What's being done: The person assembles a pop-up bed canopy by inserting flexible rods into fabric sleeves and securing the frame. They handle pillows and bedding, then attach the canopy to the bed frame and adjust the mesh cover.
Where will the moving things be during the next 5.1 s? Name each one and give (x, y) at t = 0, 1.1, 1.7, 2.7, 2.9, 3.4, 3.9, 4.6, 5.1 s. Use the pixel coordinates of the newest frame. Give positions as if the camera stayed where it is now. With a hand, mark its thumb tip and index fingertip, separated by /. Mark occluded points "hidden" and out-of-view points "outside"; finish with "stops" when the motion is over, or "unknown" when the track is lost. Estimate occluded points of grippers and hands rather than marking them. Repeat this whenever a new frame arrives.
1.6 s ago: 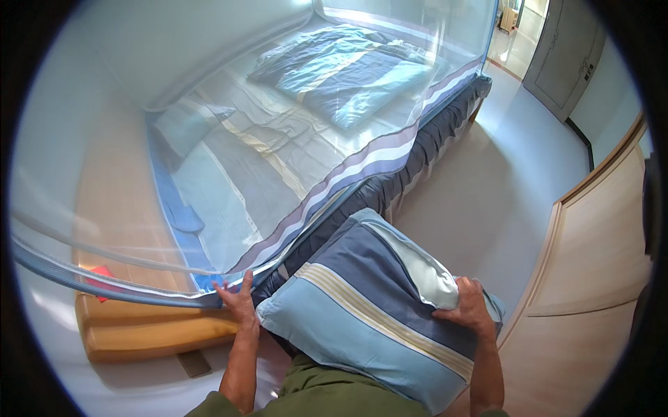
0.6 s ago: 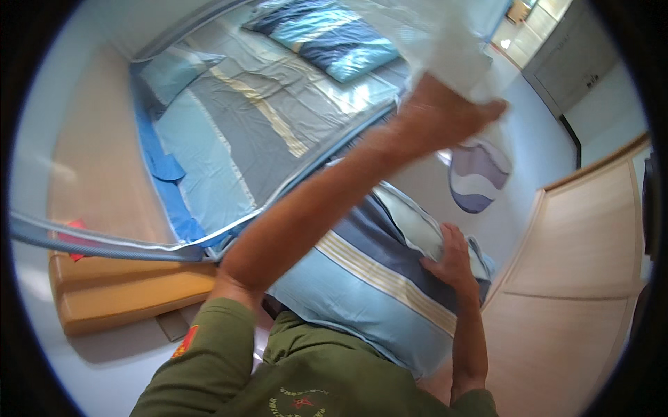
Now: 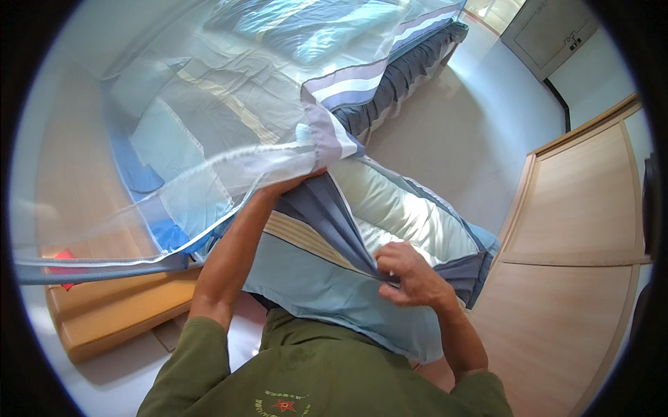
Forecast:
pale green quilted pillow: (395, 217) (363, 207) (352, 193) (503, 197) (548, 204) (561, 270) (540, 275) (468, 233) (461, 250)
blue striped pillowcase: (350, 266) (358, 251) (345, 253) (379, 216) (362, 232) (354, 230) (336, 254) (325, 252) (204, 197)
mesh canopy door flap with striped hem: (303, 120) (281, 124) (281, 124) (281, 124) (281, 124) (281, 124) (281, 124) (281, 124) (263, 110)
left hand: (320, 167)/(311, 151) (304, 138)/(301, 129) (313, 121)/(311, 115) (253, 208)/(251, 209) (242, 207)/(240, 210) (217, 210)/(219, 212) (233, 223)/(243, 222) (229, 234)/(238, 230) (58, 147)/(58, 141)
right hand: (388, 285)/(391, 275) (360, 225)/(373, 190) (367, 222)/(375, 214) (583, 189)/(587, 201) (630, 213)/(630, 215) unknown

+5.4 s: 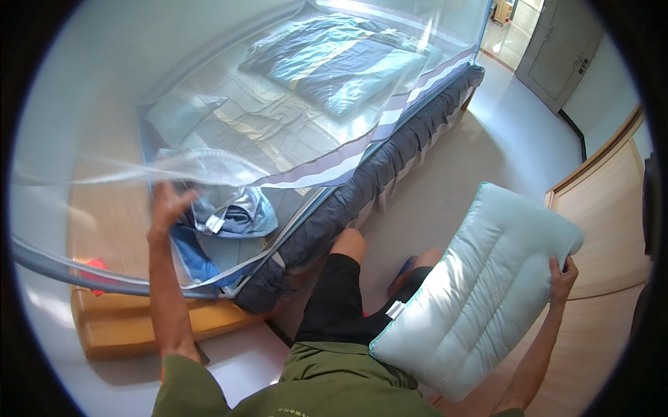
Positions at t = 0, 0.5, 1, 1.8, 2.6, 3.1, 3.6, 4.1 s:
pale green quilted pillow: (482, 292) (480, 281) (383, 178) (449, 73) (333, 53) (333, 53) (386, 55) (424, 76)
blue and grey striped quilt: (334, 60) (334, 60) (334, 60) (334, 60) (334, 60) (356, 64) (355, 65) (373, 95)
mesh canopy door flap with striped hem: (308, 151) (355, 111) (559, 112) (461, 114) stops
left hand: (192, 193)/(169, 160) outside/(374, 3) (467, 153)/(458, 123) (293, 236)/(289, 230) (330, 220)/(329, 227) (338, 189)/(335, 197) (348, 110)/(346, 120) (335, 160)/(332, 169)
right hand: (556, 257)/(557, 259) (529, 240)/(537, 248) (407, 90)/(412, 73) (515, 29)/(521, 33) (411, 66)/(414, 69) (376, 74)/(382, 82) (470, 55)/(470, 60) (471, 23)/(475, 26)

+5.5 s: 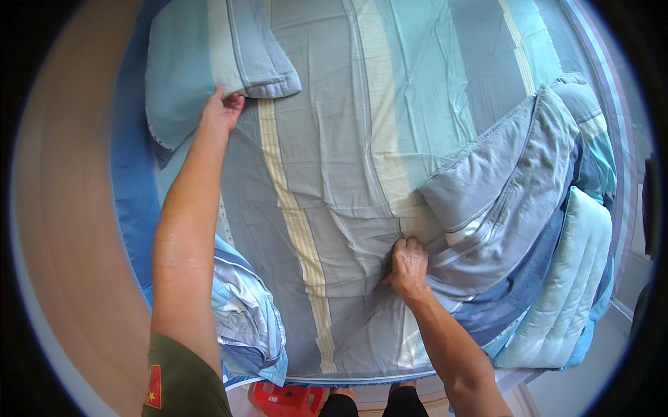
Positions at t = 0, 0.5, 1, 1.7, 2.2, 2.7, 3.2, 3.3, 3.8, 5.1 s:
blue striped pillowcase: (211, 63) (197, 251) outside (449, 336) (465, 370) (458, 409) hidden hidden hidden hidden
left hand: (224, 83)/(228, 87) (184, 344)/(160, 324) outside (364, 386)/(366, 378) (465, 366)/(465, 348) (480, 362)/(461, 343) unknown
right hand: (389, 279)/(400, 250) (387, 271)/(399, 243) (481, 371)/(449, 350) (484, 349)/(500, 334) (473, 392)/(480, 376) (475, 403)/(478, 400) unknown

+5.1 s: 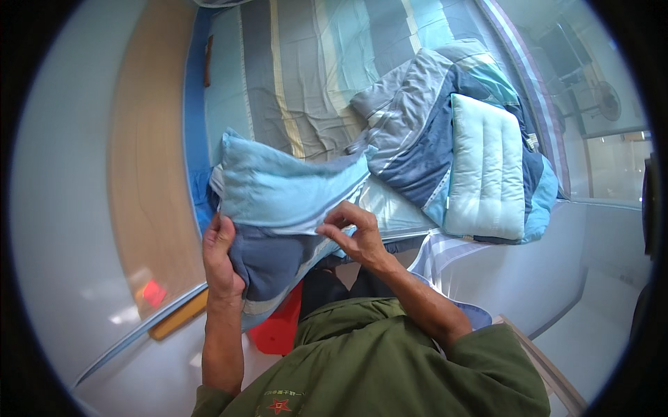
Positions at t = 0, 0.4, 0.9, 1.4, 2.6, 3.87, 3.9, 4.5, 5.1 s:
pale green quilted pillow: hidden hidden hidden hidden (425, 141) (550, 157) (549, 163) (504, 169) (500, 169)
blue striped pillowcase: (284, 219) (281, 216) (291, 210) (303, 223) (245, 233) (211, 277) (211, 274) (199, 228) (237, 190)
left hand: (231, 217)/(242, 202) (234, 216)/(238, 205) (259, 218)/(262, 213) (271, 233)/(270, 230) (164, 252)/(163, 253) (144, 257)/(142, 251) (140, 254)/(139, 247) (103, 201)/(101, 195) (333, 206)/(328, 201)
right hand: (322, 231)/(329, 227) (317, 215)/(317, 207) (312, 235)/(307, 221) (319, 240)/(306, 214) (541, 151)/(534, 145) (632, 141)/(633, 157) (627, 144)/(631, 161) (470, 211)/(473, 206) (507, 221)/(522, 230)

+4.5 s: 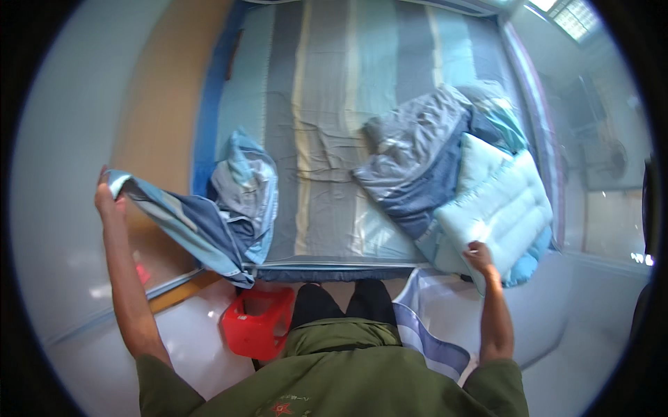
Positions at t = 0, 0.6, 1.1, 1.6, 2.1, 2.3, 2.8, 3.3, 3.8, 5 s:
pale green quilted pillow: (478, 169) (478, 169) (478, 169) (499, 177) (521, 187) (496, 171) (331, 152) (398, 159) stops
pale green quilted pillow: (499, 214) (492, 216) (506, 211) (469, 207) (460, 210) (411, 192) (246, 182) (257, 157) stops
blue striped pillowcase: (193, 224) (236, 194) stops
blue and grey striped quilt: (438, 162) (438, 162) (438, 162) (438, 162) (438, 162) (438, 162) (438, 162) (438, 162) (483, 167) (447, 150)
left hand: (103, 178)/(102, 172) (328, 226)/(323, 220) (426, 211)/(420, 207) (454, 210)/(442, 213) (419, 196)/(419, 205) (361, 199)/(365, 207) (199, 223)/(192, 229) (367, 197)/(350, 198) (471, 84)/(468, 82) (361, 176)/(358, 170)
right hand: (460, 250)/(464, 245) (495, 263)/(509, 273) (522, 245)/(530, 242) (502, 240)/(506, 245) (495, 230)/(497, 221) (463, 229)/(463, 216) (345, 214)/(351, 200) (505, 276)/(523, 284) (507, 295)/(510, 301) (404, 169)/(403, 152)

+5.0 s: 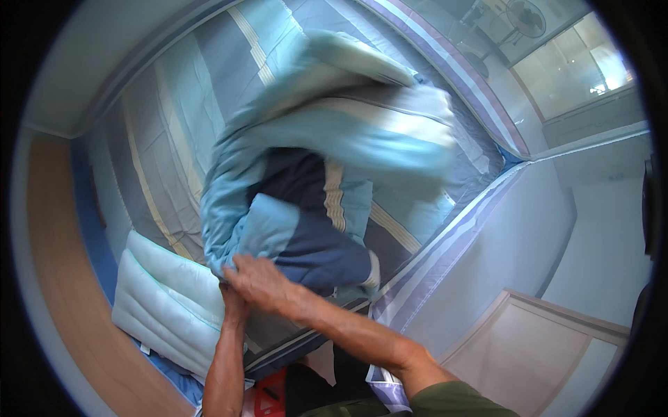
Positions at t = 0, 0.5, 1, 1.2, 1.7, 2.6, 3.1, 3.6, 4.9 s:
blue and grey striped quilt: (313, 172) (285, 182) (265, 240) (249, 311) (272, 245) (292, 282) (267, 384) outside outside
left hand: (242, 275)/(238, 266) (248, 258)/(245, 255) (208, 315)/(204, 302) (165, 359)/(164, 345) (236, 308)/(229, 301) (299, 335)/(306, 298) outside/(311, 405) outside (266, 411)/(258, 410)
right hand: (251, 281)/(236, 267) (342, 276)/(363, 257) (326, 351)/(326, 331) (317, 411)/(310, 401) (406, 214)/(412, 203) (360, 221)/(362, 192) (325, 345)/(324, 318) outside/(275, 398) (191, 264)/(205, 246)

